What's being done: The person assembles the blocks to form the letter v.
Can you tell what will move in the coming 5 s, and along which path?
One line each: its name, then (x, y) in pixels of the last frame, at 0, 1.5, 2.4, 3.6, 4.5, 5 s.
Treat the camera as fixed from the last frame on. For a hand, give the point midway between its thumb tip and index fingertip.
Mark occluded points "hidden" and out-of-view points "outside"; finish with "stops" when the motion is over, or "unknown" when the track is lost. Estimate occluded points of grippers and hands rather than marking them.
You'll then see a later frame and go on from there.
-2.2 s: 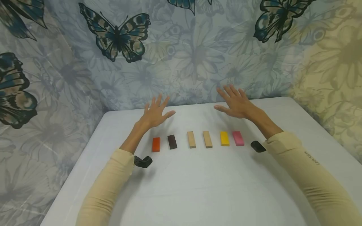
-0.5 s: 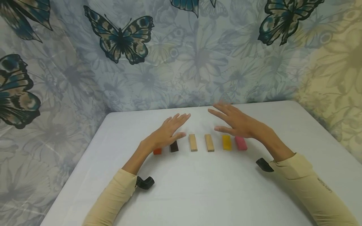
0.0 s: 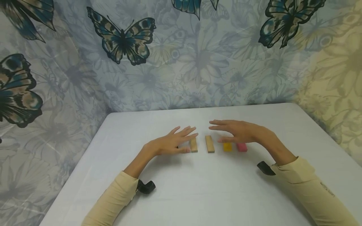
left hand: (199, 142) (202, 154) stops
right hand: (219, 135) (219, 153) stops

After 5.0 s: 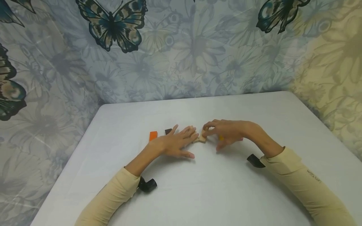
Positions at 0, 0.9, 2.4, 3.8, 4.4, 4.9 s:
yellow block: (221, 136) (221, 136) (221, 136) (223, 129) (221, 118) (215, 112)
right hand: (214, 145) (218, 131) (224, 136) (226, 134) (225, 122) (218, 117)

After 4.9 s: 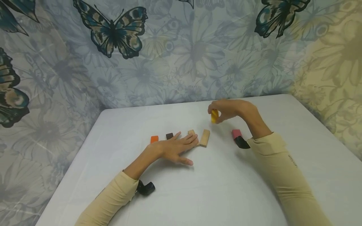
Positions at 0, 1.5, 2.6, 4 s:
yellow block: (214, 116) (210, 123) stops
right hand: (218, 120) (215, 125) stops

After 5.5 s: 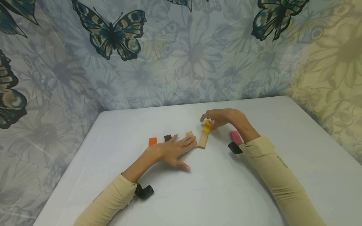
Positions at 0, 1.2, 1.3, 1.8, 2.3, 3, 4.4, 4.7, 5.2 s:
pink block: (236, 137) (236, 137) (236, 137) (236, 138) (236, 138) (235, 138) (214, 117) (212, 112) (209, 112)
right hand: (211, 127) (240, 138) (240, 140) (239, 144) (240, 144) (238, 143) (217, 121) (215, 115) (212, 115)

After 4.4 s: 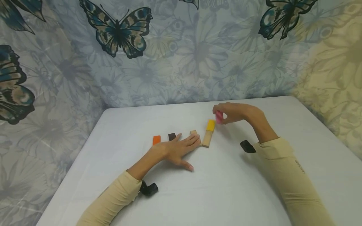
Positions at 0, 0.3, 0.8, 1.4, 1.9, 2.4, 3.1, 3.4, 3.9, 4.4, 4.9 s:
pink block: (219, 117) (217, 111) (213, 111) (214, 114) stops
right hand: (222, 121) (220, 114) (217, 114) (216, 117) stops

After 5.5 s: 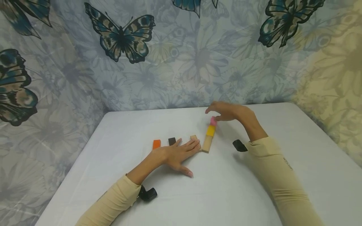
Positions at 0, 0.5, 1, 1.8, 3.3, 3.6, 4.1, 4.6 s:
right hand: (216, 118) (218, 128) (220, 132) (220, 132) (216, 137) (216, 137) (218, 134) (218, 134)

